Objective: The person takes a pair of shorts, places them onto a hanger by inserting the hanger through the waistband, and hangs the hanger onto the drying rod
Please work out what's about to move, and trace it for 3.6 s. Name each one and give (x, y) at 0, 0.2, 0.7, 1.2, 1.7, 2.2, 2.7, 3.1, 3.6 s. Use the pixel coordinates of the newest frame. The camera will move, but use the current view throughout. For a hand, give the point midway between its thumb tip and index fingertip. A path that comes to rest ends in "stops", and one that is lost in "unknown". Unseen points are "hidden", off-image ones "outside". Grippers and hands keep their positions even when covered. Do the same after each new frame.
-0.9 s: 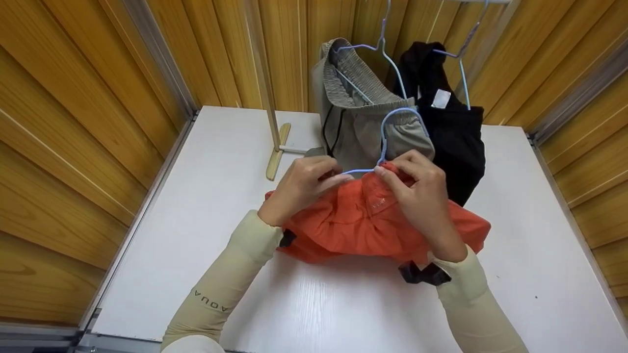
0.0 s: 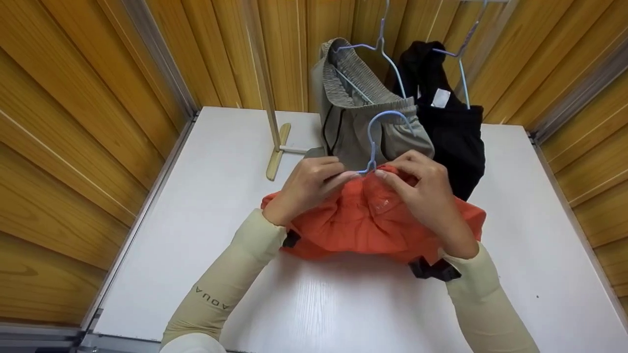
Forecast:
orange shorts: (361, 218) (360, 216) (359, 219) (360, 222) (359, 222) (359, 216) (360, 213) (351, 209) (333, 198)
blue wire hanger: (372, 166) (362, 161) (344, 152) (340, 151) (345, 151) (361, 144) (364, 140) (351, 137) (317, 121)
left hand: (349, 183) (344, 181) (327, 173) (325, 173) (327, 172) (317, 169) (311, 179) (295, 173) (269, 163)
right hand: (385, 175) (396, 174) (424, 176) (426, 183) (431, 180) (449, 177) (453, 173) (439, 175) (435, 167)

